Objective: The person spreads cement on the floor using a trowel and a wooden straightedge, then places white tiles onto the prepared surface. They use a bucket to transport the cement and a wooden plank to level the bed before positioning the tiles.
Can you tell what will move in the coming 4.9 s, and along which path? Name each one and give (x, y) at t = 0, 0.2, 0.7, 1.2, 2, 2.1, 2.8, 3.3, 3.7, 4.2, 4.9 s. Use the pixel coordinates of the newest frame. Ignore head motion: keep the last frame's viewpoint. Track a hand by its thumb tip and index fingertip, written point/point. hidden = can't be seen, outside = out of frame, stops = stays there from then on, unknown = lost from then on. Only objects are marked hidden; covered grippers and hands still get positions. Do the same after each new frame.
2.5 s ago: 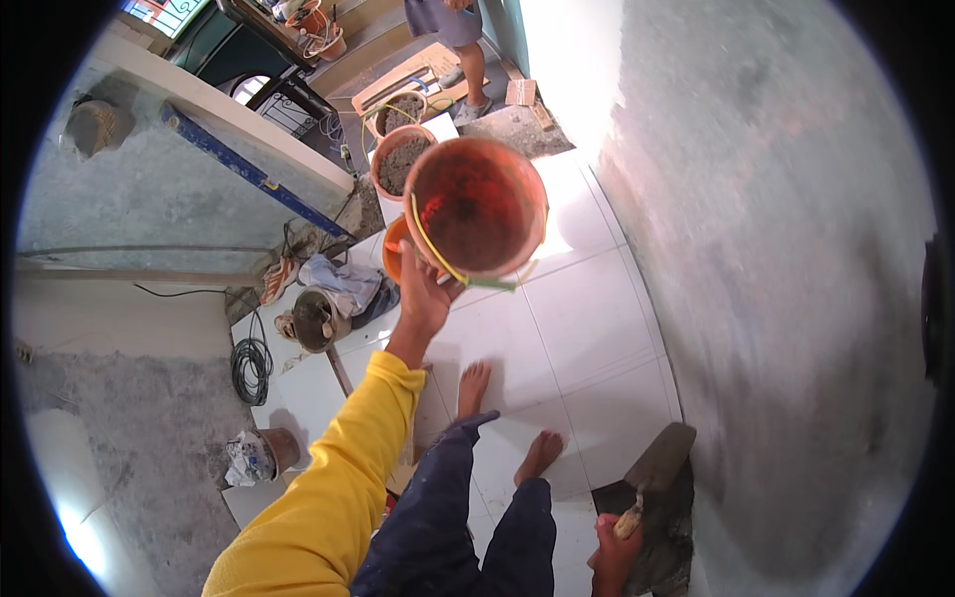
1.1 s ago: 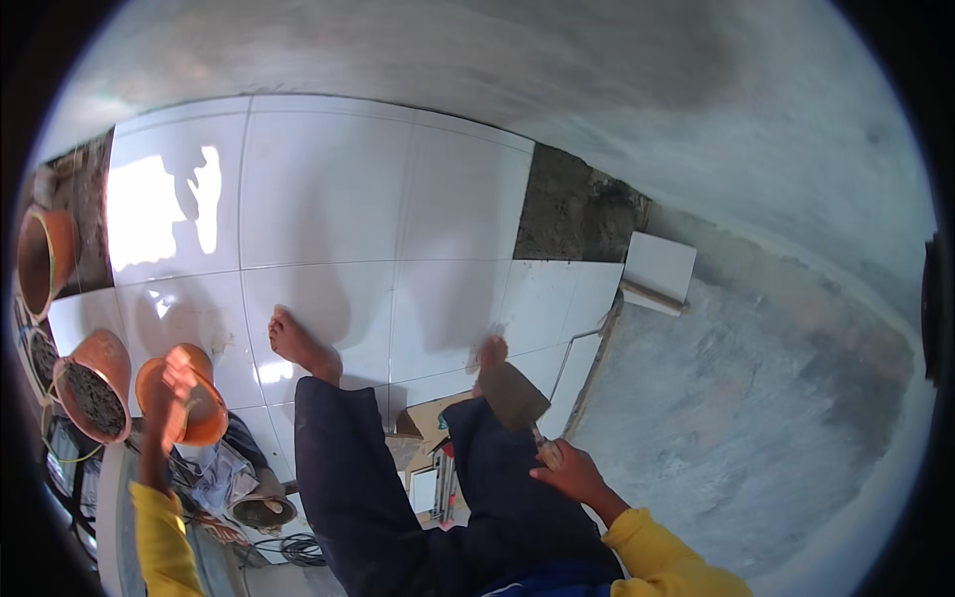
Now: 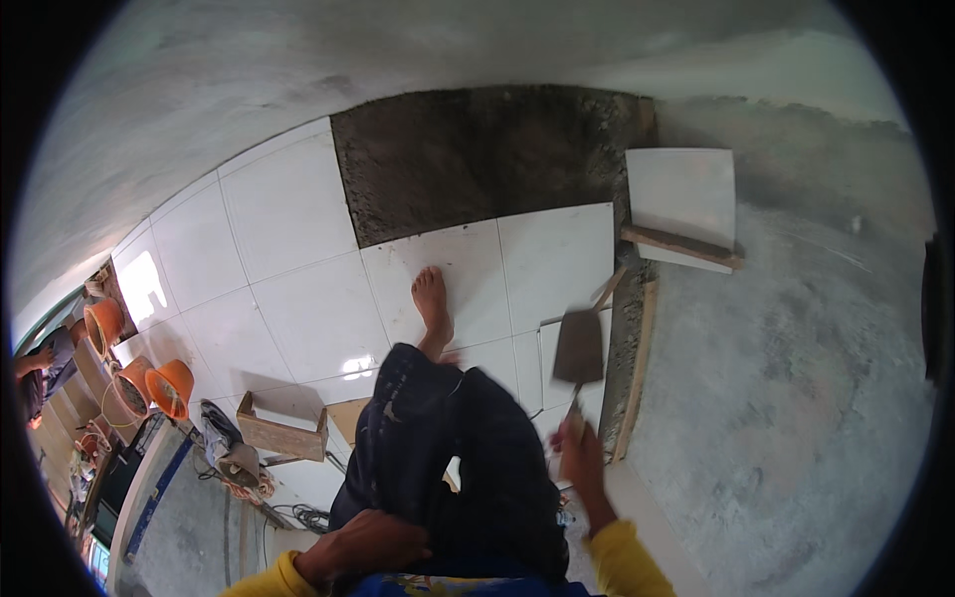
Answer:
steel trowel with wooden handle: (577, 363) (576, 213) (524, 171) (522, 163) (523, 184) (522, 184) (579, 131) (503, 128) (509, 137) (541, 147) (428, 129)
left hand: (427, 553)/(410, 547) (480, 447)/(459, 440) (472, 317)/(457, 311) (473, 318)/(454, 316) (462, 329)/(436, 321) (459, 327)/(433, 319) (454, 310)/(438, 299) stops
right hand: (562, 425)/(557, 431) (579, 262)/(591, 250) (546, 200)/(550, 188) (539, 179)/(542, 170) (547, 202)/(546, 187) (545, 204)/(545, 190) (581, 150)/(590, 147) (501, 152)/(509, 147) (511, 163)/(520, 159) (551, 163)/(551, 169) (440, 151)/(444, 144)

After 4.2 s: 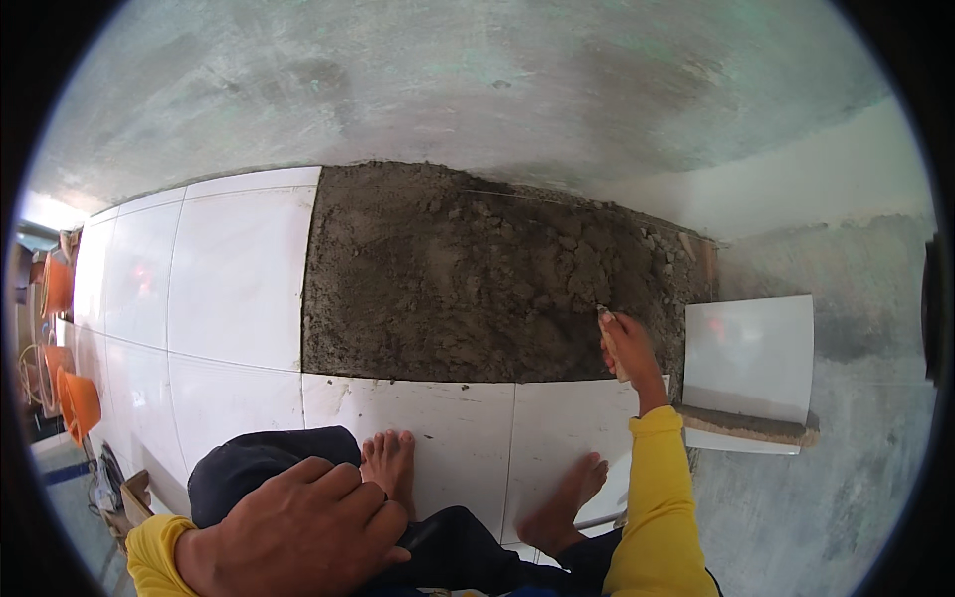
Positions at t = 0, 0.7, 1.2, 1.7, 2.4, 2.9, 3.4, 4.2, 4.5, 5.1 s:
steel trowel with wooden handle: (594, 290) (443, 225) (530, 273) (616, 293) (560, 261) (438, 221) (548, 229) (595, 261) (646, 280) (586, 235)
left hand: (411, 557)/(372, 536) (405, 549)/(368, 527) (384, 561)/(346, 536) (390, 559)/(359, 532) (414, 570)/(372, 550) (413, 562)/(374, 537) (386, 562)/(350, 535) (399, 568)/(360, 544) (407, 570)/(372, 541) (415, 564)/(380, 540)
right hand: (605, 314)/(600, 324) (452, 261)/(460, 256) (535, 299)/(516, 303) (610, 334)/(621, 325) (576, 292)/(570, 293) (428, 256)/(436, 254) (555, 242)/(538, 247) (594, 285)/(587, 288) (635, 295)/(629, 303) (571, 252)/(569, 256)

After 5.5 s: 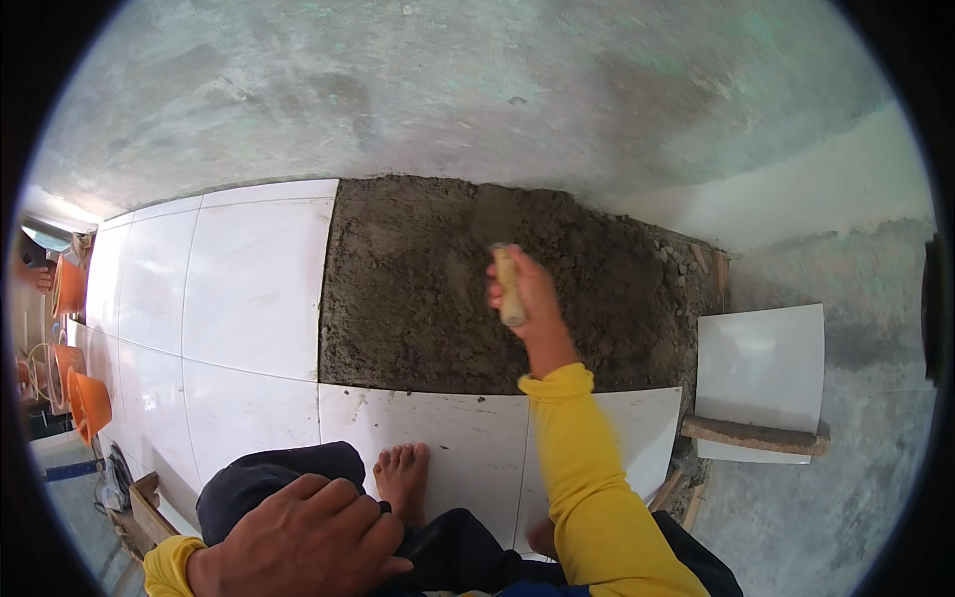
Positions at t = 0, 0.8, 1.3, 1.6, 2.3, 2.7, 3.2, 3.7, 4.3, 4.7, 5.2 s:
steel trowel with wooden handle: (497, 230) (526, 237) (434, 226) (414, 223) (394, 238) (345, 235) (505, 274) (444, 285) (503, 378) (572, 336) (388, 351)
left hand: (415, 568)/(380, 545) (411, 575)/(376, 550) (413, 575)/(376, 550) (401, 573)/(365, 549) (374, 564)/(338, 540) (385, 574)/(353, 548) (377, 572)/(344, 549) (405, 577)/(371, 557) (408, 584)/(376, 560) (422, 578)/(387, 554) (421, 576)/(388, 558)
right hand: (513, 245)/(494, 256) (555, 253)/(533, 260) (445, 240)/(431, 251) (417, 242)/(403, 252) (385, 258)/(388, 267) (325, 267)/(337, 267) (483, 292)/(486, 297) (427, 315)/(435, 318) (537, 414)/(538, 413) (593, 359)/(584, 374) (396, 381)/(408, 387)

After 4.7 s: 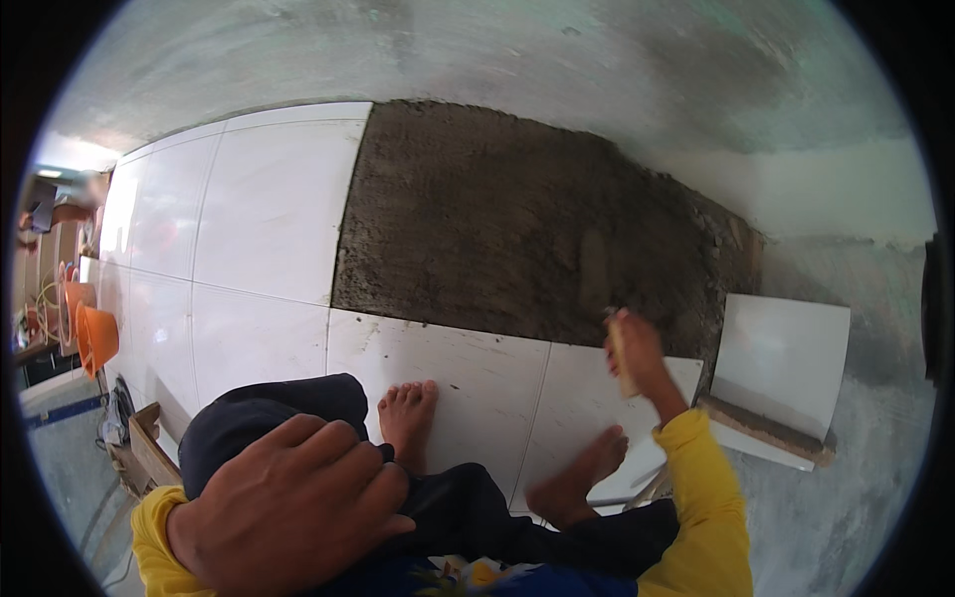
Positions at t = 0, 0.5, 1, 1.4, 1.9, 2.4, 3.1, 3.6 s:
steel trowel with wooden handle: (600, 287) (406, 280) (434, 281) (486, 284) (479, 306) (371, 316) (374, 303) (546, 326)
left hand: (414, 530)/(378, 498) (413, 527)/(378, 503) (383, 532)/(371, 520) (371, 532)/(359, 520) (382, 543)/(367, 519) (408, 535)/(396, 512) (438, 542)/(416, 509) (459, 544)/(429, 512)
right hand: (620, 314)/(607, 329) (411, 312)/(423, 320) (434, 334)/(449, 325) (480, 326)/(490, 330) (528, 330)/(531, 317) (379, 366)/(388, 355) (372, 356)/(387, 345) (538, 381)/(547, 372)

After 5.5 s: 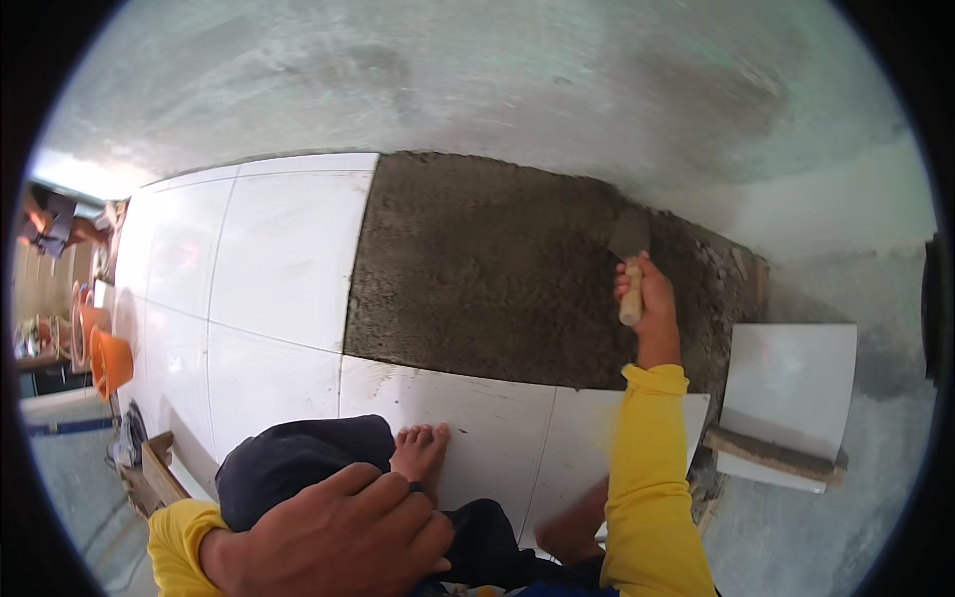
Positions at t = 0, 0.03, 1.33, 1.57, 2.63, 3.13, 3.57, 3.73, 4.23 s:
steel trowel with wooden handle: (630, 246) (630, 243) (508, 171) (578, 185) (530, 191) (491, 170) (674, 259) (697, 332) (690, 360)
left hand: (446, 569)/(407, 545) (448, 569)/(408, 546) (361, 541)/(353, 519) (372, 549)/(360, 523) (373, 549)/(360, 525) (350, 541)/(340, 527) (344, 545)/(336, 519) (371, 551)/(372, 520) (436, 553)/(442, 518)
right hand: (638, 252)/(623, 260) (636, 250)/(622, 258) (515, 202)/(519, 185) (584, 222)/(589, 202) (536, 231)/(539, 211) (495, 201)/(497, 183) (661, 294)/(667, 296) (670, 344)/(681, 349) (690, 375)/(694, 378)

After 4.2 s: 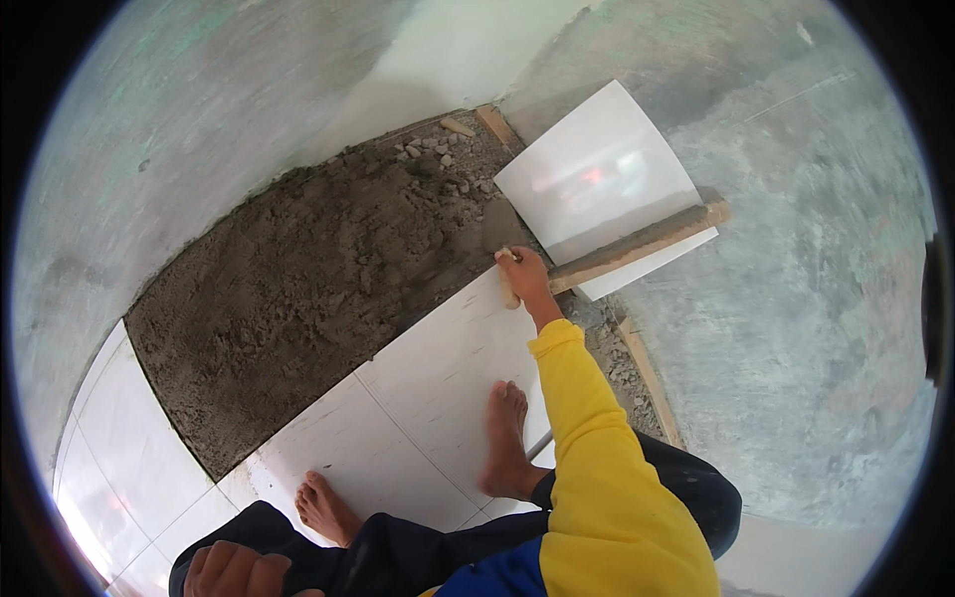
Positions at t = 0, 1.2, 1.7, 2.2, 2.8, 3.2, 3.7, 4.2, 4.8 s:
steel trowel with wooden handle: (503, 239) (443, 224) (443, 224) (431, 294) (387, 165) (447, 202) (410, 172) (483, 231) (409, 198)
wooden straightedge plank: (637, 246) (637, 246) (649, 217) (548, 60) (422, 142) (387, 158) (437, 164) (422, 170) (417, 174)
left hand: (308, 595)/(280, 566) (698, 218)/(687, 193) (712, 219)/(719, 197) outside (424, 96)/(403, 54) (344, 83)/(318, 70) (404, 103)/(390, 81) (379, 94)/(358, 73) (400, 112)/(368, 92)
right hand: (500, 254)/(511, 252) (471, 312)/(461, 281) (440, 286)/(443, 257) (458, 363)/(457, 340) (471, 245)/(495, 197) (492, 258)/(503, 246) (489, 263)/(516, 211) (514, 280)/(524, 261) (492, 282)/(507, 234)

